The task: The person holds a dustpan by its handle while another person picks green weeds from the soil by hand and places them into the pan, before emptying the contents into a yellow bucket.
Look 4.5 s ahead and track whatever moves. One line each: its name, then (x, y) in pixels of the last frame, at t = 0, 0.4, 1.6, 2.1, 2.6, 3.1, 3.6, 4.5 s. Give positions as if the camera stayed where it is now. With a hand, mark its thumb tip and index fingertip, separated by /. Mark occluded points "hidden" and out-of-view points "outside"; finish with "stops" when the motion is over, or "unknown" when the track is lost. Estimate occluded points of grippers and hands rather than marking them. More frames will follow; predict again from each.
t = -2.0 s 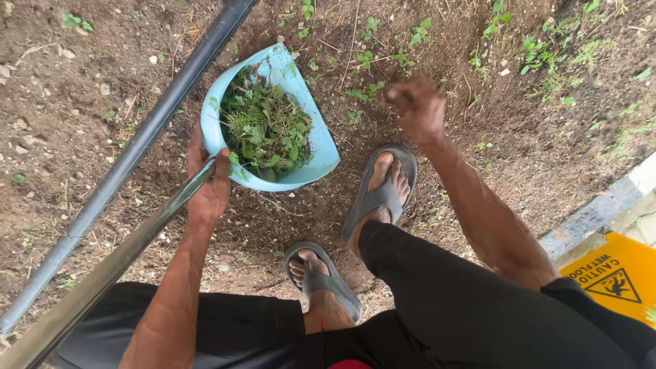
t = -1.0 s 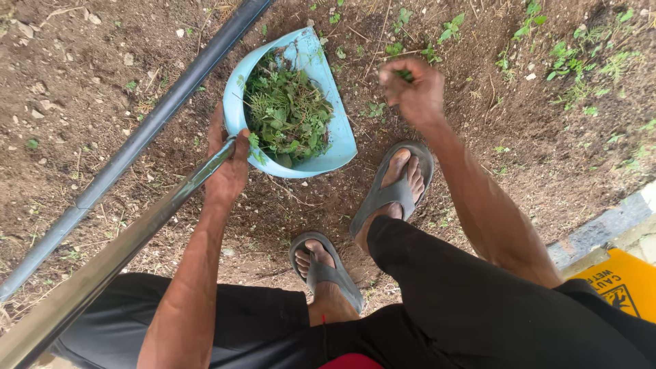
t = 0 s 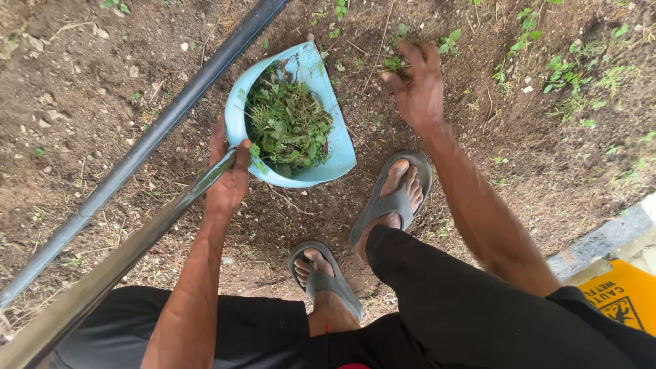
light blue long-handled dustpan: (288, 119) (292, 116) (303, 105) (324, 73) (329, 75) (317, 87) (308, 95) (304, 95)
handful of leafy green weeds: (402, 70) (445, 63) hidden hidden outside outside outside hidden
left hand: (252, 142)/(221, 114) (256, 146)/(225, 120) (265, 136)/(234, 116) (292, 109)/(254, 91) (298, 110)/(252, 94) (285, 125)/(246, 107) (279, 131)/(237, 120) (276, 133)/(234, 119)
right hand: (398, 72)/(398, 49) (443, 57)/(439, 57) outside outside outside outside outside (335, 11)/(325, 10)

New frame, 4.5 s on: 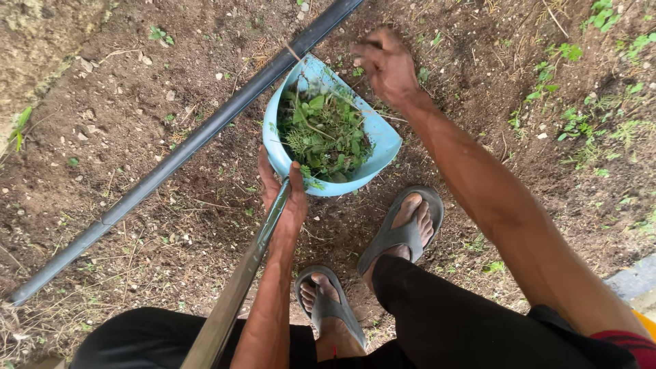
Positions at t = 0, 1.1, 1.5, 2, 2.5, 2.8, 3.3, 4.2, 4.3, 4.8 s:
light blue long-handled dustpan: (327, 130) (282, 183) (280, 191) (279, 192) (281, 191) (285, 188) (324, 170) (362, 156) (366, 156) (424, 138)
left hand: (298, 164)/(259, 148) (257, 225)/(227, 213) (253, 232)/(224, 219) (252, 230)/(223, 218) (251, 230)/(224, 218) (256, 228)/(228, 216) (289, 208)/(261, 189) (322, 189)/(294, 167) (326, 184)/(298, 162) (377, 165)/(345, 143)
right hand: (361, 55)/(352, 54) (365, 108)/(357, 104) (355, 121)/(347, 118) (344, 124)/(336, 127) (304, 153)/(297, 154) (363, 71)/(358, 74) (422, 87)/(419, 72) (493, 142)/(507, 131) (497, 174)/(527, 164) (498, 261)/(521, 269)

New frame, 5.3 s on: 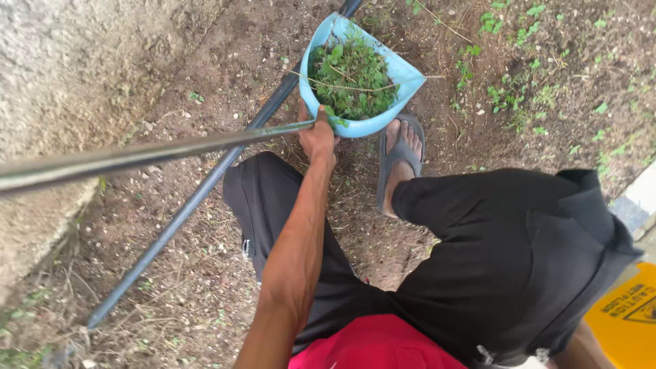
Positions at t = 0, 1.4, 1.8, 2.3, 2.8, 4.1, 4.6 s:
light blue long-handled dustpan: (356, 79) (292, 80) (324, 68) (364, 59) (364, 60) (386, 67) (388, 64)
left hand: (323, 107)/(300, 99) (278, 116)/(255, 120) (302, 98)/(278, 98) (334, 88)/(313, 85) (335, 85)/(314, 77) (352, 88)/(330, 75) (357, 80)/(341, 60)

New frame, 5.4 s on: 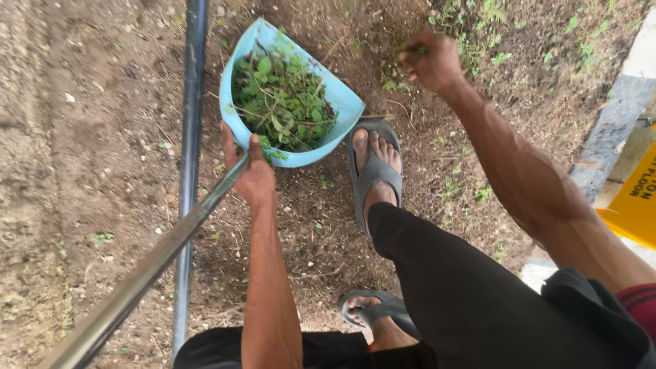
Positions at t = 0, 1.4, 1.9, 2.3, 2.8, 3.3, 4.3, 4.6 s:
light blue long-handled dustpan: (287, 97) (341, 67) (347, 64) (348, 64) (354, 64) (355, 55) stops
handful of green weeds: (416, 51) (454, 58) (494, 16) (449, 17) hidden hidden hidden hidden
left hand: (257, 139)/(226, 124) (306, 96)/(276, 77) (309, 93)/(280, 71) (310, 91)/(282, 69) (317, 90)/(289, 68) (320, 77)/(294, 60) (327, 131)/(325, 129) (317, 132)/(311, 125)
right hand: (401, 50)/(398, 48) (451, 47)/(441, 47) (508, 4)/outside (450, 2)/(444, 4) (481, 40)/(493, 29) (508, 43)/(502, 42) (429, 94)/(426, 90) (452, 109)/(449, 109)

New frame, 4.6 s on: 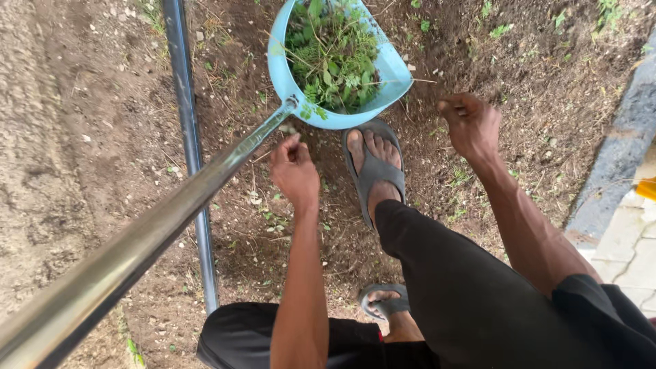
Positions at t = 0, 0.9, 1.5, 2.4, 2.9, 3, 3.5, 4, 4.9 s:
left hand: (305, 142)/(299, 136) (293, 125)/(289, 114) (339, 118)/(328, 113) (321, 145)/(287, 130) (354, 175)/(331, 159) (353, 181)/(328, 164) (376, 187)/(343, 166) (337, 166)/(299, 152) (309, 105)/(280, 85)
right hand: (443, 100)/(441, 100) (462, 113)/(451, 109) (433, 91)/(431, 92) (488, 186)/(516, 167) (502, 282)/(527, 269) (507, 300)/(530, 288) (513, 228)/(542, 215) (548, 201)/(546, 197) (571, 200)/(569, 197)

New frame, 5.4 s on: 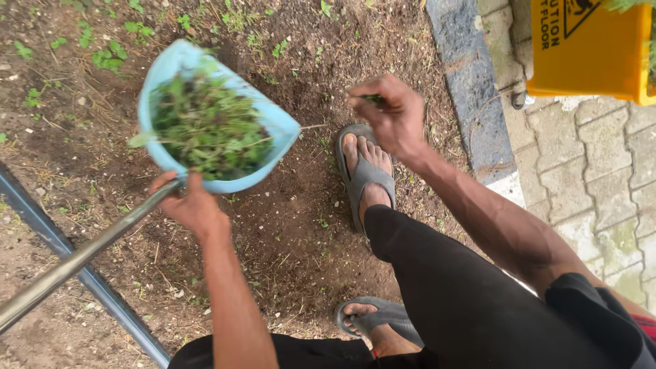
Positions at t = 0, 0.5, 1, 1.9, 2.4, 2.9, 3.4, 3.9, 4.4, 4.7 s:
light blue long-handled dustpan: (213, 121) (279, 105) (282, 101) (279, 103) (280, 108) (282, 117) (281, 106) (236, 157) (234, 154) (231, 154)
handful of green weeds: (373, 99) outside outside outside outside (307, 42) hidden hidden hidden hidden
left hand: (197, 171)/(171, 175) (252, 143)/(236, 150) (246, 129)/(247, 151) (244, 131)/(246, 152) (244, 130)/(246, 152) (244, 133)/(240, 153) (257, 146)/(246, 159) (220, 202)/(215, 218) (217, 198)/(211, 214) (215, 197)/(209, 215)
right hand: (354, 100)/(352, 98) outside outside outside outside (318, 46)/(305, 45) (299, 130)/(289, 117) (295, 51)/(288, 34) (267, 38)/(258, 34) (241, 25)/(234, 31)

